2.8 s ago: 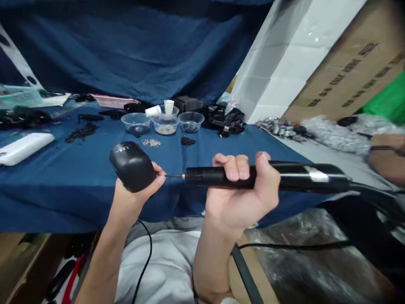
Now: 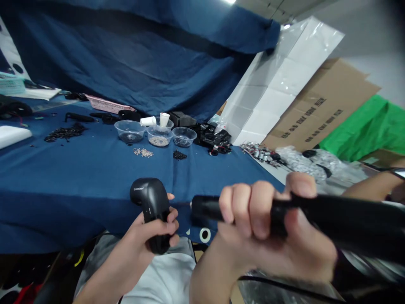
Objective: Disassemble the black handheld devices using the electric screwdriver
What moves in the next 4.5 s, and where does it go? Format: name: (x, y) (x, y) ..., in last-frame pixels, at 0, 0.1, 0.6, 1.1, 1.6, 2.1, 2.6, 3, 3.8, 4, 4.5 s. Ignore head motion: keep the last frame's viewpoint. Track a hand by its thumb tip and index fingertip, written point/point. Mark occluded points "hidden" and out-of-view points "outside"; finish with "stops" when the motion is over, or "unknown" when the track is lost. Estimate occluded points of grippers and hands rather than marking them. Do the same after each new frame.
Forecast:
black corded electric screwdriver: (304, 220) (283, 165) (200, 138) (212, 145) (235, 163) (265, 198) (266, 204) (262, 203) (265, 207) stops
black curved handheld device: (153, 209) (149, 205) (147, 207) (149, 207) (146, 204) (148, 173) (143, 184) (144, 183) (140, 189) (140, 185) (144, 187)
left hand: (174, 222)/(169, 198) (169, 207)/(164, 192) (166, 208)/(164, 195) (170, 205)/(167, 196) (166, 204)/(161, 192) (180, 180)/(170, 168) (179, 189)/(171, 175) (180, 188)/(169, 177) (175, 194)/(165, 181) (176, 190)/(165, 178) (178, 194)/(169, 182)
right hand: (296, 204)/(307, 198) (250, 149)/(260, 150) (194, 130)/(201, 132) (201, 132)/(207, 143) (229, 147)/(232, 157) (277, 179)/(270, 193) (284, 186)/(275, 196) (280, 184)/(271, 197) (283, 190)/(273, 204) stops

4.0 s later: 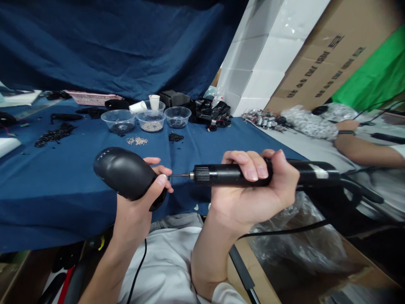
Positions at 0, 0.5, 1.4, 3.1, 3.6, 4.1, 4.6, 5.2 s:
black corded electric screwdriver: (266, 174) (266, 175) (272, 173) (279, 169) (279, 182) (266, 191) (256, 189) (253, 197)
black curved handheld device: (127, 175) (133, 176) (127, 173) (152, 189) (125, 183) (133, 185) (134, 185) (142, 184)
left hand: (166, 174)/(155, 163) (170, 177)/(160, 167) (168, 180)/(160, 170) (163, 199)/(161, 193) (163, 209)/(145, 174) (170, 215)/(156, 180) (170, 216)/(158, 181) (163, 222)/(161, 187)
right hand: (283, 151)/(273, 170) (282, 151)/(273, 168) (284, 151)/(274, 163) (264, 150)/(263, 159) (268, 153)/(277, 166) (248, 155)/(266, 172) (247, 143)/(256, 175) (233, 180)/(232, 210)

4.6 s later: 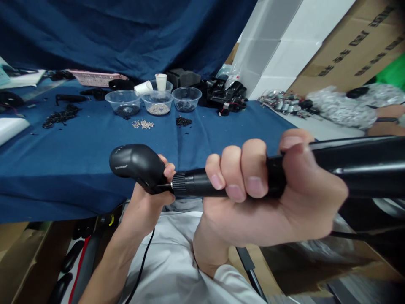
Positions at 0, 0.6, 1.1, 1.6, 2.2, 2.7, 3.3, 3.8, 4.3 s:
black corded electric screwdriver: (291, 173) hidden hidden (291, 228) (171, 100) (169, 100) (215, 131) (230, 132) (238, 135)
black curved handheld device: (140, 167) (148, 166) (147, 169) (143, 167) (102, 173) (100, 173) (113, 154) (116, 132) (124, 134)
left hand: (177, 199)/(165, 164) (169, 205)/(167, 170) (174, 203)/(169, 172) (160, 166)/(154, 156) (122, 168)/(117, 160) (120, 168)/(116, 161) (142, 150)/(135, 147) (151, 141)/(140, 136) (158, 146)/(146, 138)

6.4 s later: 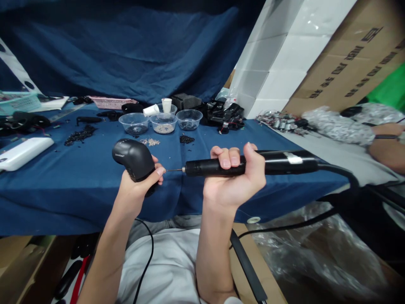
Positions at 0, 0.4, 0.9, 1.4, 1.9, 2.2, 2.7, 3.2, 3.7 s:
black corded electric screwdriver: (251, 164) (254, 165) (253, 166) (257, 173) (261, 176) (256, 179) (247, 179) (234, 181) (238, 184)
black curved handheld device: (135, 162) (139, 162) (138, 163) (137, 164) (125, 165) (117, 165) (116, 165) (113, 165) (112, 168)
left hand: (167, 168)/(157, 163) (169, 168)/(160, 163) (168, 167)/(159, 163) (168, 164)/(157, 160) (153, 165)/(144, 157) (151, 173)/(140, 157) (152, 176)/(140, 157) (144, 179)/(137, 160) (140, 181)/(133, 161)
right hand: (247, 143)/(248, 154) (249, 143)/(251, 155) (250, 144)/(249, 156) (255, 154)/(250, 167) (256, 155)/(256, 164) (236, 160)/(245, 168) (227, 163)/(233, 173) (205, 165)/(213, 183) (222, 166)/(227, 175)

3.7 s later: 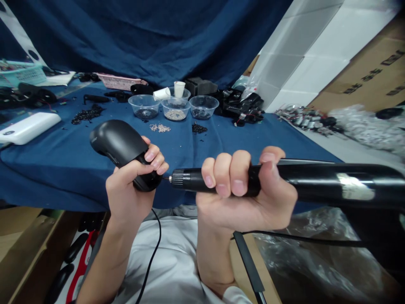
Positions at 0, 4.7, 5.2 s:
black corded electric screwdriver: (285, 182) (321, 245) (244, 168)
black curved handheld device: (123, 149) (315, 122) (315, 122)
flat black casing half with motor and wires: hidden (146, 153) (160, 156)
left hand: (153, 167)/(147, 144) (127, 148)/(128, 137) (82, 219)/(78, 216)

